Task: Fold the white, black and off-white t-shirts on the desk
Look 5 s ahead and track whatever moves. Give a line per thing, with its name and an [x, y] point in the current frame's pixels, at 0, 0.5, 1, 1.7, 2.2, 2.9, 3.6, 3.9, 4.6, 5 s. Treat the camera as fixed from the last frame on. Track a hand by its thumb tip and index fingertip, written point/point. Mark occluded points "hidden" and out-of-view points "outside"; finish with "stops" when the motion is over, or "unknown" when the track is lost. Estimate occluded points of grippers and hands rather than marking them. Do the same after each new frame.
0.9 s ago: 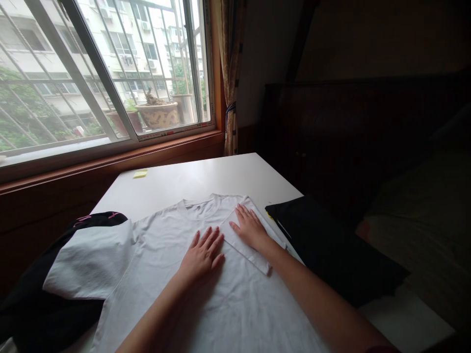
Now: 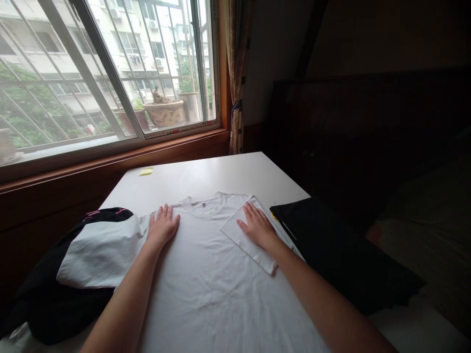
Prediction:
white t-shirt: [217, 279] [217, 279] [217, 279] [217, 279] [220, 281] [219, 283] [218, 285] [214, 287] [207, 290] [206, 289]
left hand: [177, 216]/[171, 207] [177, 212]/[171, 204] [179, 213]/[172, 203] [179, 214]/[171, 207] [124, 230]/[117, 218] unknown
right hand: [239, 220]/[245, 206] [242, 219]/[247, 205] [242, 219]/[248, 205] [243, 219]/[247, 205] [243, 219]/[247, 205] [244, 219]/[247, 206] [244, 218]/[246, 206] [210, 218]/[208, 213] [189, 218]/[187, 211] [171, 231]/[169, 222]

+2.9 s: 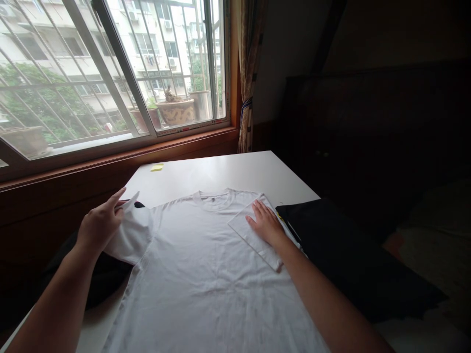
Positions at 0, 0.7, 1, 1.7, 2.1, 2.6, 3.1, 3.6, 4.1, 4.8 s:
white t-shirt: [220, 275] [219, 276] [216, 279] [209, 280] [208, 280] [210, 285] [212, 284] [212, 280] [212, 281] [215, 272]
right hand: [248, 217]/[253, 204] [248, 216]/[251, 204] [215, 214]/[213, 209] [195, 212]/[193, 206] [177, 224]/[175, 215] [153, 258]/[152, 240] [150, 241]/[151, 228] [153, 225]/[155, 212] [163, 222]/[165, 209] [245, 211]/[251, 201]

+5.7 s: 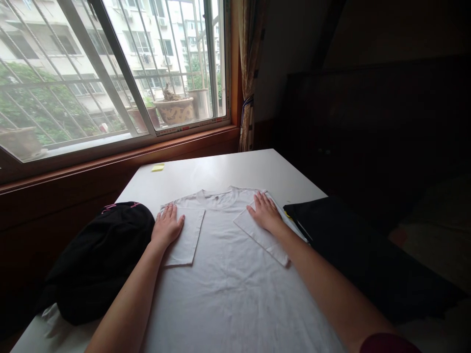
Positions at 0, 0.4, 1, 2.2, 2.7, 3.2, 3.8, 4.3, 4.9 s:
black t-shirt with pink print: [99, 260] [99, 260] [99, 260] [102, 257] [91, 249] [94, 253] [91, 255] stops

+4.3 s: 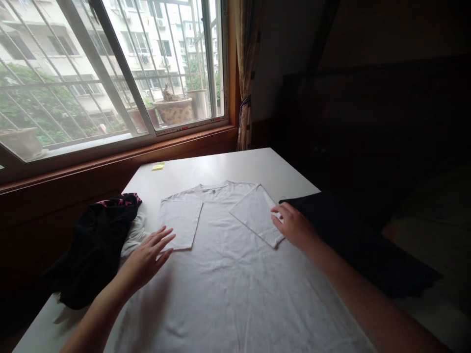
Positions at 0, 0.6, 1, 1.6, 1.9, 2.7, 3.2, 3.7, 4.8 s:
white t-shirt: [222, 267] [222, 267] [228, 270] [241, 268] [245, 266] [249, 264] [256, 265] [261, 267] [262, 270]
left hand: [172, 251]/[176, 236] [182, 242]/[185, 227] [182, 242]/[184, 227] [181, 249]/[181, 232] [186, 261]/[182, 241] [180, 240]/[182, 229] [183, 247]/[179, 231] unknown
right hand: [274, 215]/[271, 213] [342, 313]/[348, 314] [345, 324]/[341, 315] unknown

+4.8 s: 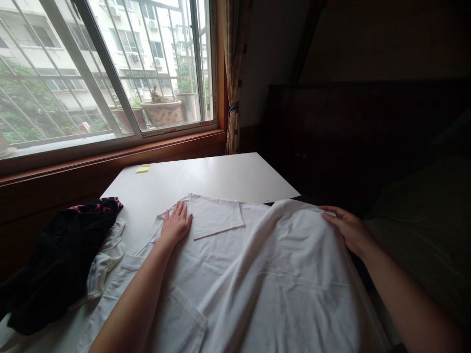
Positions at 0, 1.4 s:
white t-shirt: [247, 273] [232, 257]
left hand: [190, 215]/[186, 205] [160, 209]/[151, 205]
right hand: [322, 214]/[320, 209] [284, 189]/[279, 181]

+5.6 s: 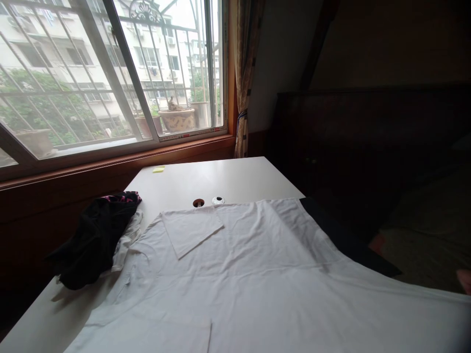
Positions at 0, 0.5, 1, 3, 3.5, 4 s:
white t-shirt: hidden hidden [245, 241] [240, 246] [235, 240] [232, 238]

